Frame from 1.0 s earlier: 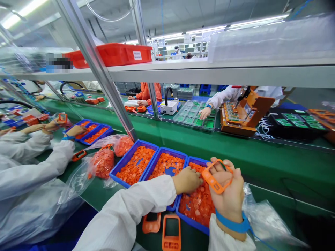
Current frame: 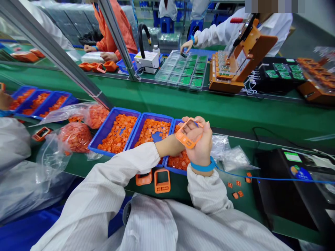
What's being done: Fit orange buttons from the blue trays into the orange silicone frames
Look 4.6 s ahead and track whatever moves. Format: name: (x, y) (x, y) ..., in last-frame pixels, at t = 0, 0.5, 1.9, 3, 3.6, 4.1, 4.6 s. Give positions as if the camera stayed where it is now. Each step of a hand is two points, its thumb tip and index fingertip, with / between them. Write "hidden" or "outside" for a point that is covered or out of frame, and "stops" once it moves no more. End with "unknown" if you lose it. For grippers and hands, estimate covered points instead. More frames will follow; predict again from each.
orange silicone frame: (189, 133) (190, 132) (173, 124) (167, 128) (163, 131) (147, 135) (148, 132)
left hand: (187, 144)/(186, 146) (186, 143)/(185, 141) (170, 132)/(170, 136) (172, 134)/(173, 130) (171, 138)/(173, 129) (164, 148)/(177, 135) (167, 149)/(176, 138)
right hand: (208, 119)/(196, 122) (209, 119)/(197, 123) (173, 139)/(183, 136) (172, 142)/(185, 141) (167, 146)/(180, 147) (165, 157)/(177, 154) (162, 162)/(175, 154)

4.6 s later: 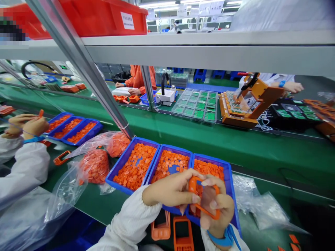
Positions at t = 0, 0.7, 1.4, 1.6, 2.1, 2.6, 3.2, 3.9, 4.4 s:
orange silicone frame: (204, 197) (204, 197) (159, 226) (160, 223) (160, 223) (162, 223) stops
orange silicone frame: (183, 235) (183, 235) (183, 235) (183, 235) (183, 235) (183, 235) (185, 236) (181, 214) (200, 186)
left hand: (202, 202)/(205, 184) (197, 222)/(195, 190) (158, 248)/(165, 246) (160, 242)/(167, 238) (166, 237)/(168, 229) outside/(178, 244) outside (181, 234)/(187, 228) (148, 164)/(148, 158)
right hand: (203, 223)/(211, 209) (226, 206)/(207, 191) (196, 186)/(189, 177) (197, 184)/(191, 177) (196, 181)/(192, 176) (197, 182)/(192, 177) (199, 183)/(195, 177) (199, 191)/(187, 177) (202, 175)/(196, 171)

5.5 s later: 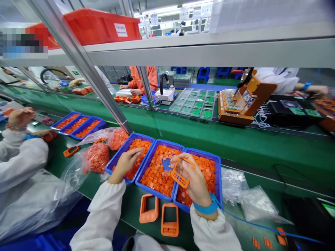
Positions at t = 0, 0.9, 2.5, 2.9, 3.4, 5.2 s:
orange silicone frame: (183, 172) (190, 164) (184, 168) (197, 164) stops
left hand: (143, 151)/(145, 150) (174, 159)/(175, 153) (179, 170)/(180, 173) (171, 176)/(175, 171) (172, 172)/(171, 175) (171, 168)/(175, 173)
right hand: (183, 160)/(181, 158) (209, 170)/(197, 156) (200, 161)/(183, 159) (219, 159)/(201, 155) stops

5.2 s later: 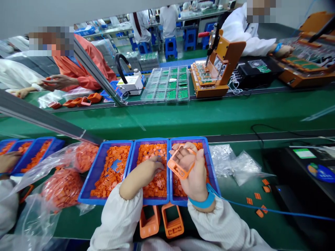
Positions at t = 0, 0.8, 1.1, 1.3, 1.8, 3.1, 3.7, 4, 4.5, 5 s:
orange silicone frame: (182, 161) (177, 161) (174, 161) (176, 160) (174, 165) (166, 190) (186, 187) (198, 170) (196, 171) (176, 166)
left hand: (159, 168)/(165, 170) (159, 164)/(161, 159) (161, 166)/(162, 161) (160, 165)/(160, 164) (153, 164)/(155, 164) (161, 180)/(164, 177) (182, 197)/(180, 177) unknown
right hand: (204, 147)/(185, 149) (187, 149)/(179, 150) (185, 150)/(177, 150) (189, 155)/(180, 149) (175, 178)/(180, 162) (145, 222)/(161, 209) (165, 229)/(180, 197) (190, 199)/(192, 173) (201, 185)/(200, 164) (191, 169)/(186, 158)

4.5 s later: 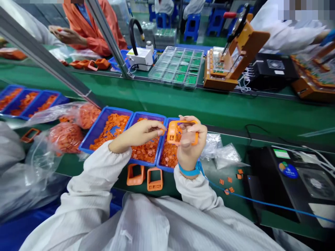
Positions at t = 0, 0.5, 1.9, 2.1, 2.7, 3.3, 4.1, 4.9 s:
orange silicone frame: (182, 132) (167, 130) (164, 138) (157, 137) (147, 150) (133, 173) (134, 169) (135, 171)
left hand: (163, 132)/(165, 134) (154, 130)/(157, 127) (166, 145)/(164, 147) (160, 143)/(154, 149) (147, 163)/(152, 160) (134, 186)/(138, 182) (134, 180)/(148, 164) (134, 181)/(147, 173)
right hand: (182, 140)/(187, 131) (178, 131)/(177, 128) (166, 132)/(160, 130) (150, 139)/(148, 134) (150, 134)/(147, 133) (170, 128)/(170, 129) (174, 126)/(174, 127) (180, 124)/(180, 126)

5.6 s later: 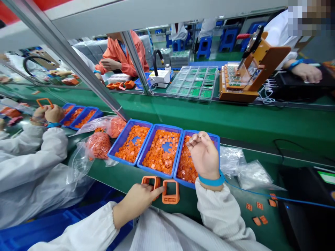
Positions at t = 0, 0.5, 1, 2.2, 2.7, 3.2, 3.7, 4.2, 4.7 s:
orange silicone frame: (151, 184) (139, 174) (140, 183) (124, 183) (114, 181) (113, 177) (133, 143) (183, 148) (180, 140)
orange silicone frame: (151, 182) (137, 169) (140, 179) (125, 177) (117, 173) (116, 170) (136, 131) (183, 143) (178, 140)
orange silicone frame: (151, 184) (151, 184) (151, 184) (151, 184) (159, 174) (165, 166) (171, 159) (190, 150) (185, 145)
left hand: (149, 195)/(161, 188) (140, 182)/(146, 172) (142, 190)/(150, 184) (132, 186)/(134, 180) (127, 180)/(127, 174) (127, 176)/(126, 168) (151, 146)/(147, 141) (186, 156)/(189, 152) (183, 149)/(187, 146)
right hand: (200, 136)/(201, 138) (198, 138)/(198, 140) (195, 137)/(196, 139) (154, 167)/(151, 168) (134, 190)/(137, 189) unknown

